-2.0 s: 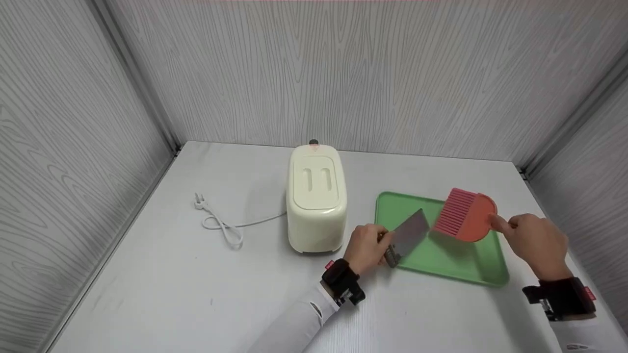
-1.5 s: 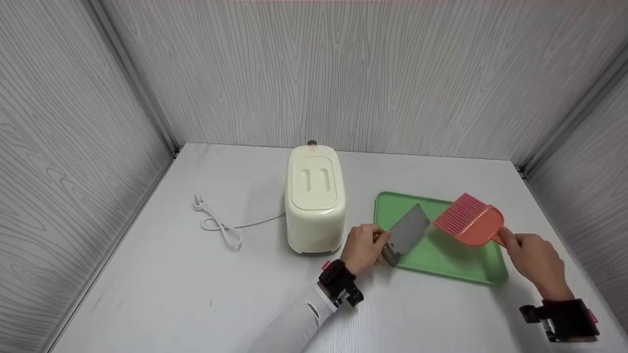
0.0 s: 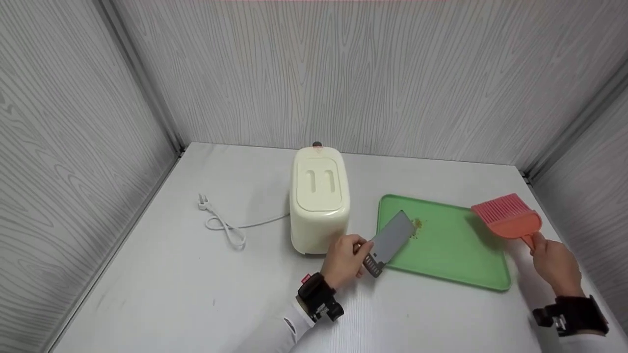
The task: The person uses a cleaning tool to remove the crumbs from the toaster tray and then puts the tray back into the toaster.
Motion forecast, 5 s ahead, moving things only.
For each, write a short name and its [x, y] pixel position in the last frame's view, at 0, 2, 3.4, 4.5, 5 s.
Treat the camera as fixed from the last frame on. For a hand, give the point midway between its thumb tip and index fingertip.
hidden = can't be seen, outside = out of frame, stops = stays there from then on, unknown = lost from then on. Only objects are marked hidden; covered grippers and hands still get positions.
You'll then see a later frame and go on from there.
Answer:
orange hand brush with pink bristles: [512, 221] [526, 240] [529, 245] stops
right hand: [528, 241] [536, 263] [495, 242] [397, 254] [371, 263]

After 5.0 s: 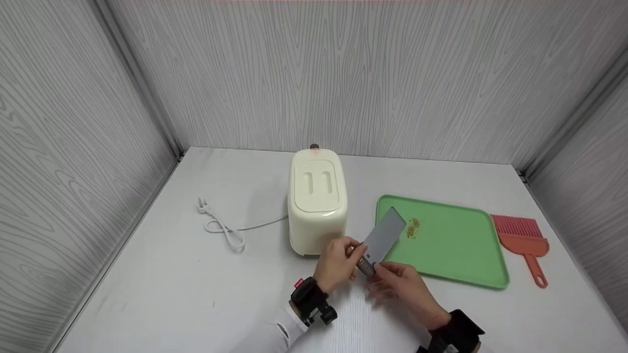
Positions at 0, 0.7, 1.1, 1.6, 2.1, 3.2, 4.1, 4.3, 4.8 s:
metal toaster crumb tray: [381, 240] [382, 238] [382, 242] [376, 256] [367, 270] [344, 293] [329, 293] [327, 292] [324, 288]
left hand: [361, 244] [361, 244] [360, 242] [340, 240] [312, 236] [316, 222] unknown
right hand: [369, 263] [366, 263] [369, 269] [370, 286] [367, 300] [351, 326] [338, 325] [336, 324] [331, 318]

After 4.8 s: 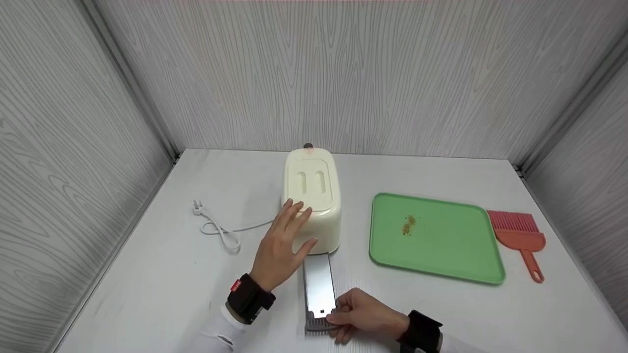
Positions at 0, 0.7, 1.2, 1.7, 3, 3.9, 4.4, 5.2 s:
metal toaster crumb tray: [319, 287] [316, 282] [315, 279] [314, 274] [312, 267] [311, 265] [309, 262] [311, 260]
right hand: [326, 317] [323, 309] [320, 303] [317, 294] [314, 275] [314, 262] [314, 256] [318, 254]

